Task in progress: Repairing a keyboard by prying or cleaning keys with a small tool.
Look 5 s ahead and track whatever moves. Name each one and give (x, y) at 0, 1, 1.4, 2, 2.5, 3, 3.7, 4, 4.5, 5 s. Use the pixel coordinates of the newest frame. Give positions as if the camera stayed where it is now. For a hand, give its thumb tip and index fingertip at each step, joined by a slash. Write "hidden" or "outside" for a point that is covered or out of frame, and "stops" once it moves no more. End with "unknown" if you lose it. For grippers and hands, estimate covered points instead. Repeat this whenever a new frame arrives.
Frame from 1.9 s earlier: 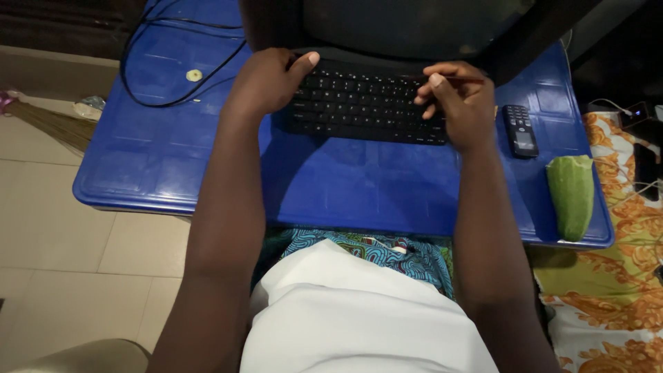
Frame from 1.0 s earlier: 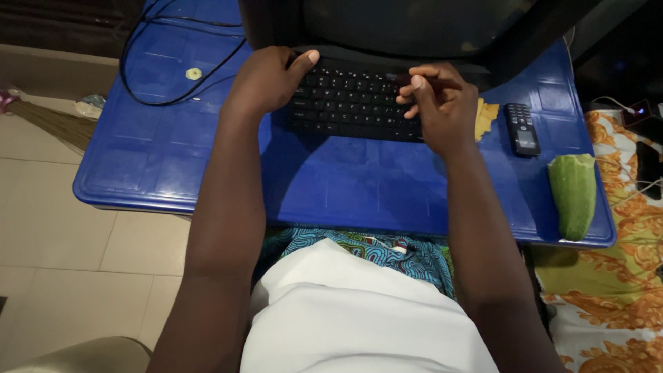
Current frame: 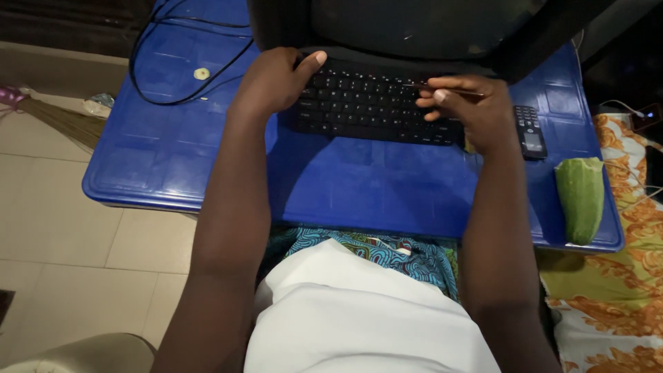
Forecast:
thin dark red metal-tipped tool: (443, 89) (459, 89) (452, 90) (458, 90) (464, 90) (464, 90) (460, 91) (460, 91) (479, 96) (470, 96)
right hand: (437, 92)/(431, 79) (458, 90)/(451, 81) (450, 93)/(442, 82) (454, 94)/(448, 85) (464, 92)/(457, 85) (463, 93)/(457, 86) (457, 94)/(451, 86) (458, 93)/(451, 85) (479, 100)/(472, 92) (472, 96)/(465, 90)

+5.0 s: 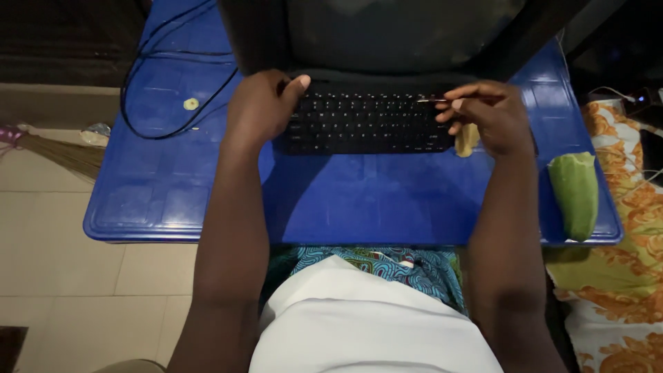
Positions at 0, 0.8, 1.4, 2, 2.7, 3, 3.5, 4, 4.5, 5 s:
thin dark red metal-tipped tool: (456, 99) (472, 96) (489, 96) (479, 96) (488, 95) (490, 95) (479, 94) (429, 100) (418, 101) (407, 101)
right hand: (457, 100)/(450, 94) (474, 97)/(469, 92) (493, 96)/(486, 91) (483, 97)/(477, 91) (493, 95)/(487, 91) (495, 91)/(491, 91) (484, 91)/(478, 89) (427, 103)/(421, 94) (415, 104)/(408, 92) (403, 104)/(397, 94)

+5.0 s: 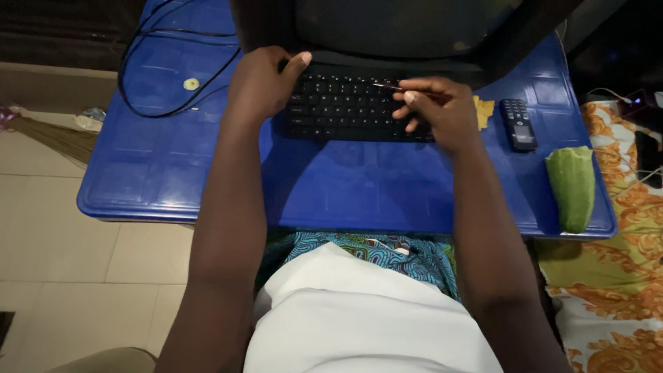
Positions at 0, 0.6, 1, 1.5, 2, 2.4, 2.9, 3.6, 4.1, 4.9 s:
thin dark red metal-tipped tool: (412, 90) (423, 88) (423, 58) (421, 63) (416, 71) (418, 72) (419, 73) (419, 73) (411, 72) (406, 72)
right hand: (409, 93)/(403, 82) (423, 89)/(431, 81) (442, 46)/(437, 43) (431, 61)/(423, 54) (424, 69)/(417, 63) (425, 71)/(417, 66) (425, 72)/(417, 67) (428, 70)/(418, 67) (419, 70)/(408, 66) (411, 70)/(402, 66)

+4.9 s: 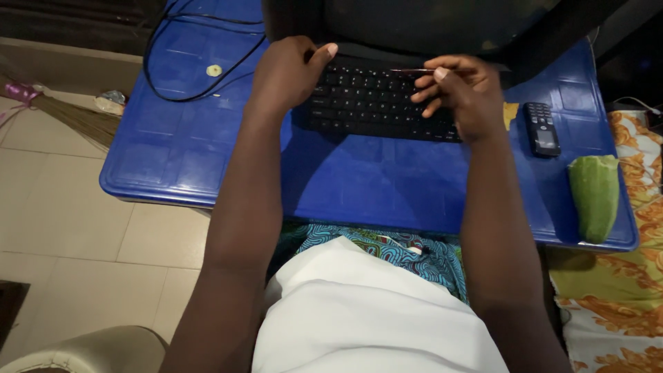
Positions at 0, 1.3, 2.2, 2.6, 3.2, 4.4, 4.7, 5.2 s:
thin dark red metal-tipped tool: (431, 70) (420, 74) (441, 69) (426, 74) (409, 86) (416, 96) (412, 97) (422, 80)
right hand: (437, 68)/(427, 64) (427, 74)/(416, 69) (454, 61)/(443, 63) (433, 61)/(426, 68) (418, 78)/(421, 79) (426, 95)/(424, 116) (420, 97)/(418, 119) (431, 76)/(432, 75)

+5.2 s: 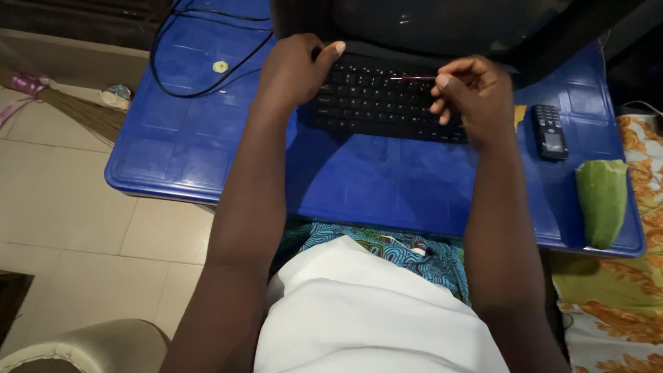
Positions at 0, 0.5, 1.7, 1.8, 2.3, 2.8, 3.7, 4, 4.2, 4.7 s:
thin dark red metal-tipped tool: (431, 79) (421, 70) (419, 76) (415, 82) (422, 83) (416, 83) (410, 89) (407, 89) (397, 89) (395, 90)
right hand: (440, 75)/(441, 74) (434, 66)/(429, 66) (432, 67)/(426, 69) (425, 76)/(423, 72) (433, 77)/(436, 75) (424, 77)/(437, 80) (418, 93)/(421, 94) (414, 94)/(416, 95) (404, 95)/(406, 96) (401, 95)/(403, 96)

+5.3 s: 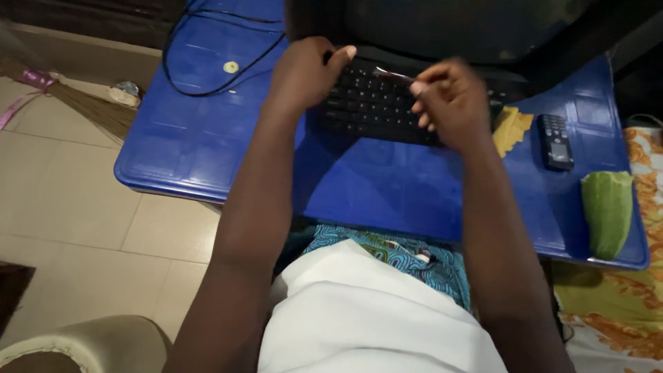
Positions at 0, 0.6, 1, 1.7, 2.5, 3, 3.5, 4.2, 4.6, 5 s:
thin dark red metal-tipped tool: (411, 80) (428, 51) (417, 59) (423, 61) (447, 65) (453, 64) (442, 64) (454, 63) (442, 65) (453, 65)
right hand: (417, 86)/(422, 80) (444, 43)/(430, 44) (438, 49)/(425, 51) (444, 47)/(437, 50) (467, 45)/(460, 50) (478, 44)/(469, 51) (466, 46)/(458, 53) (478, 44)/(470, 51) (450, 57)/(457, 55) (460, 52)/(471, 55)

